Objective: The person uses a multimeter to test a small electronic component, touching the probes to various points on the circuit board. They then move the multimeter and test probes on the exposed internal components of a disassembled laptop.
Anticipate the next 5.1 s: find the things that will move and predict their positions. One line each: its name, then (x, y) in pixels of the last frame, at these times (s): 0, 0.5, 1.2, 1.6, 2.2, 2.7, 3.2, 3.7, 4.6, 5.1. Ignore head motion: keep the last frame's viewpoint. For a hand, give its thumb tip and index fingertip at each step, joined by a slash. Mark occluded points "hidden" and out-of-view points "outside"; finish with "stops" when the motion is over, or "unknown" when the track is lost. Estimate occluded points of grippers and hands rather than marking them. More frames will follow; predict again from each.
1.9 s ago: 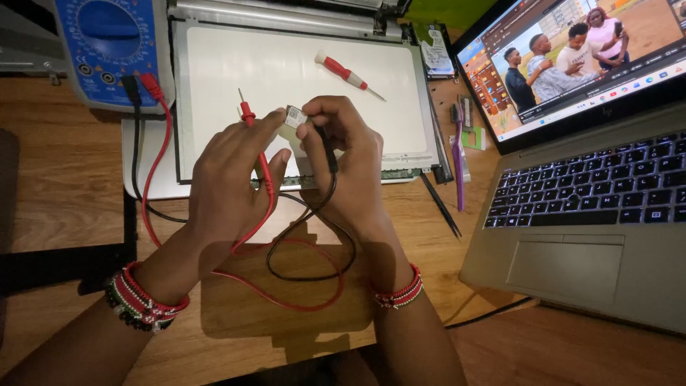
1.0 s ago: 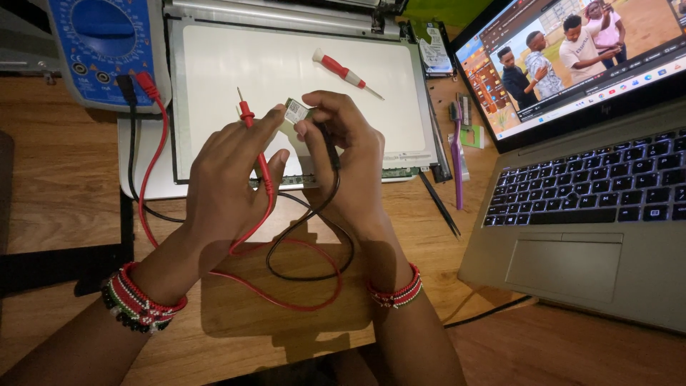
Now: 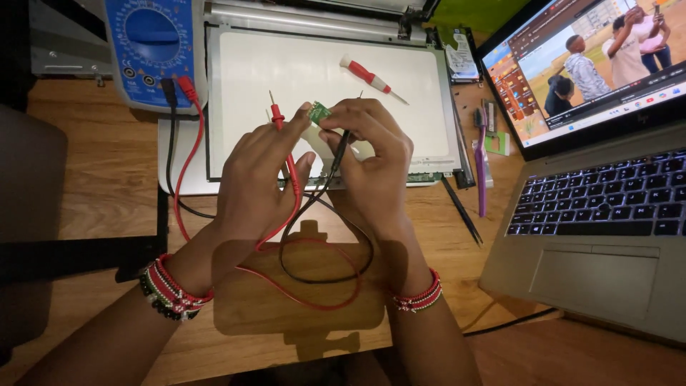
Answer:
small green circuit card with white label: (318, 113) (321, 113) (313, 134) stops
red multimeter probe with lead: (283, 132) (283, 133) (261, 152) (274, 140) (276, 148) stops
black multimeter probe with lead: (343, 143) (343, 142) (333, 145) (357, 134) (343, 125) (346, 132) stops
left hand: (307, 153)/(311, 115) (307, 155)/(308, 116) (271, 144)/(259, 89) (283, 140)/(291, 116) (288, 143)/(292, 134) (293, 146)/(292, 141) (292, 145)/(292, 145) stops
right hand: (318, 125)/(322, 123) (320, 124)/(321, 121) (326, 135)/(312, 129) (358, 120)/(341, 113) (319, 127)/(329, 120) (323, 133)/(327, 130) stops

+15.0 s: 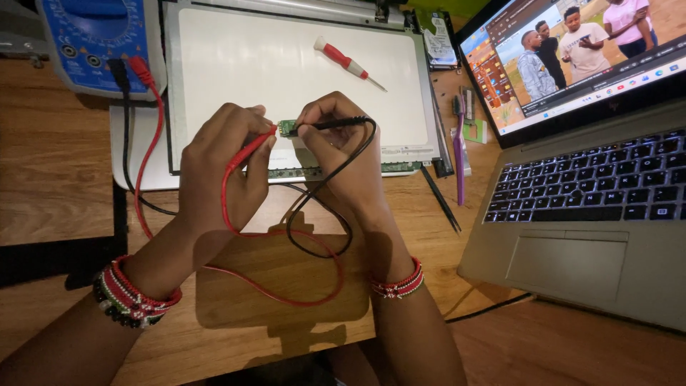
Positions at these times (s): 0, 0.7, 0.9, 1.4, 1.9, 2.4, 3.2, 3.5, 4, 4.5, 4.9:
red multimeter probe with lead: (255, 144) (255, 142) (255, 142) (252, 139) (246, 133) (248, 135) (248, 135) (251, 136) stops
black multimeter probe with lead: (326, 124) (326, 122) (326, 123) (328, 121) (331, 139) (330, 138) (330, 138) (362, 122) (349, 113) (327, 116) (329, 122)
left hand: (272, 132)/(270, 137) (272, 132)/(270, 138) (271, 132)/(270, 136) (263, 128)/(265, 122) (259, 125)/(259, 114) (262, 128)/(261, 117) (263, 128)/(263, 116) (265, 129)/(266, 120) stops
right hand: (301, 130)/(307, 128) (303, 127)/(303, 121) (304, 127)/(304, 121) (307, 122)/(305, 117) (289, 127)/(296, 113) (292, 129)/(298, 127) (325, 122)/(304, 121) (358, 109)/(340, 106) (337, 107)/(330, 104) (308, 116)/(308, 112) (307, 127)/(309, 124)

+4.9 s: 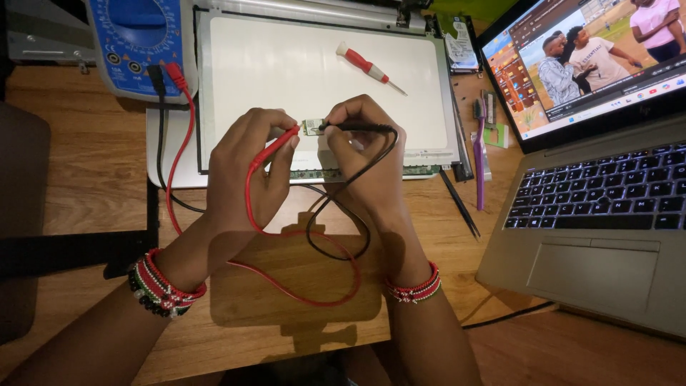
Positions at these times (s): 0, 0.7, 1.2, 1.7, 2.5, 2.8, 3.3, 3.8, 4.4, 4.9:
red multimeter probe with lead: (280, 142) (279, 142) (279, 142) (278, 142) (278, 143) (278, 143) (277, 143) (277, 142) (277, 142) (261, 143)
black multimeter probe with lead: (352, 127) (347, 126) (345, 127) (345, 128) (345, 129) (345, 129) (345, 128) (344, 128) (344, 128) (335, 126)
right hand: (330, 131)/(332, 128) (324, 131)/(326, 128) (322, 133)/(323, 131) (321, 135)/(324, 133) (322, 136)/(324, 132) (321, 136)/(323, 133) (322, 135)/(323, 133) (323, 135)/(323, 134) (322, 135)/(323, 133) (314, 138)/(315, 132)

